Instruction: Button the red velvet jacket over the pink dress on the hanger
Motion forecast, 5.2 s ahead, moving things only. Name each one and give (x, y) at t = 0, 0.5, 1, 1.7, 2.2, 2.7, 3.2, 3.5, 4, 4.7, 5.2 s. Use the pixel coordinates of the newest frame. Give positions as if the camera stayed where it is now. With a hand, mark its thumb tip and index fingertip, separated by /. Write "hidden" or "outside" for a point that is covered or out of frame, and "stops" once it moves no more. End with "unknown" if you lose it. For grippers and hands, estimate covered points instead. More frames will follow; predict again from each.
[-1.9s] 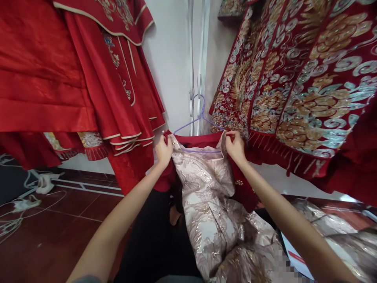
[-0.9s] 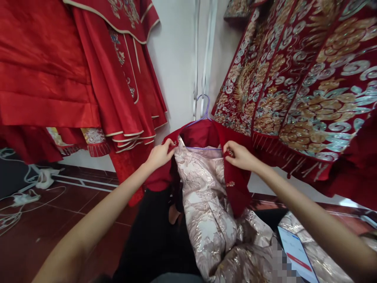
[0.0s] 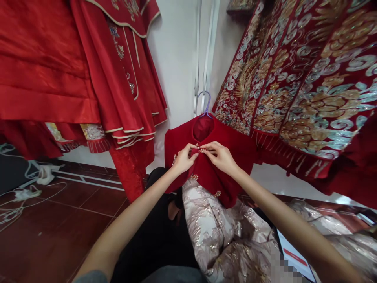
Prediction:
left hand: (197, 154)/(197, 150) (198, 152)/(201, 148) (206, 148)/(202, 149) (207, 159)/(207, 149) (184, 147)/(203, 150) (190, 157)/(200, 155) (184, 159)/(184, 156) (189, 164)/(186, 157) (187, 163)/(187, 156) (187, 159)/(186, 157) (184, 161)/(185, 157)
right hand: (205, 151)/(201, 148) (206, 147)/(200, 144) (205, 147)/(204, 143) (206, 150)/(208, 141) (220, 170)/(216, 162) (185, 156)/(186, 151) (191, 156)/(190, 156) (193, 153)/(187, 154) (189, 156)/(189, 154) stops

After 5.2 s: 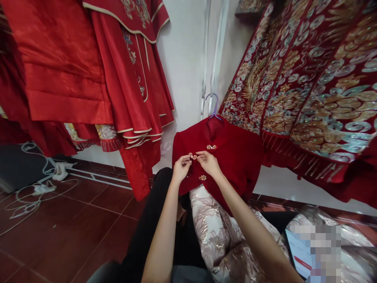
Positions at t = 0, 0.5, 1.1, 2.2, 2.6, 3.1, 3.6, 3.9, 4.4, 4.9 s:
left hand: (191, 162)/(191, 158) (189, 186)/(188, 178) (190, 184)/(192, 181) (194, 182)/(193, 180) (193, 182)/(192, 180) (188, 182)/(189, 177) (194, 183)/(192, 179) (195, 182)/(192, 179) (192, 172)/(191, 172) (192, 158)/(192, 158)
right hand: (198, 158)/(196, 155) (203, 181)/(204, 178) (201, 182)/(202, 182) (195, 178)/(195, 179) (195, 179)/(195, 179) (212, 165)/(212, 164) (199, 179)/(196, 176) (197, 181)/(195, 179) (197, 181)/(196, 180) (203, 183)/(201, 181)

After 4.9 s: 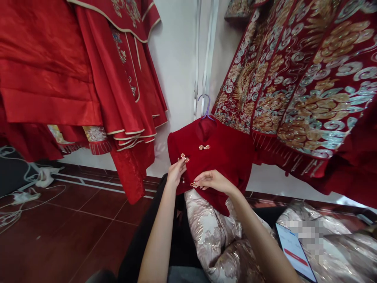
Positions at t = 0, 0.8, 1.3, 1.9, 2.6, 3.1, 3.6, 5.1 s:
red velvet jacket: (210, 159) (211, 158) (216, 158) (215, 156) (210, 138) (174, 171) stops
pink brocade dress: (217, 234) (217, 234) (217, 234) (217, 234) (217, 234) (214, 206) (215, 209) (217, 213)
left hand: (185, 159)/(186, 159) (201, 153)/(200, 146) (207, 150)/(209, 150) (198, 143)/(195, 145) (182, 137)/(179, 136) (174, 131)/(171, 132) (174, 132)/(175, 133) (177, 137)/(178, 138)
right hand: (197, 184)/(195, 182) (203, 186)/(200, 185) (219, 181)/(214, 178) (202, 138)/(215, 134) (239, 139)/(242, 133) (242, 132)/(239, 133) (245, 133)/(245, 133) unknown

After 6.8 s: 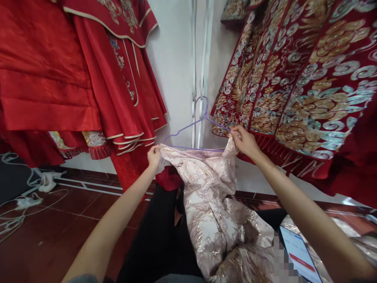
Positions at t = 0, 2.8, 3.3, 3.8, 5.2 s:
red velvet jacket: (169, 178) (171, 170) (172, 166) (204, 142) (212, 155)
pink brocade dress: (215, 215) (215, 229) stops
left hand: (159, 146)/(161, 147) (176, 151)/(177, 150) (172, 148)/(170, 146) (170, 131)/(167, 129) (201, 155)/(198, 152)

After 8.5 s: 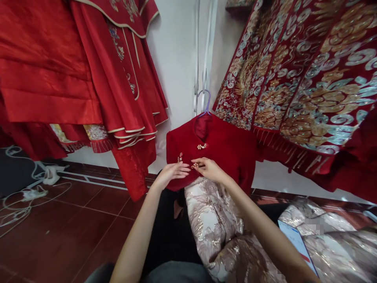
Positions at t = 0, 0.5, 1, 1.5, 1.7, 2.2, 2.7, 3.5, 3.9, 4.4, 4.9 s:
left hand: (182, 161)/(187, 165) (185, 162)/(183, 157) (187, 158)/(185, 156) (188, 183)/(182, 166) (183, 188)/(183, 178) (208, 197)/(210, 185) (199, 193)/(200, 190) (199, 184)/(200, 182) (195, 182)/(193, 181) stops
right hand: (196, 168)/(191, 162) (188, 160)/(184, 155) (189, 158)/(186, 153) (201, 169)/(195, 158) (217, 175)/(211, 164) (224, 171)/(220, 170) (218, 168)/(216, 163) (211, 175)/(211, 176) (197, 176)/(198, 176) stops

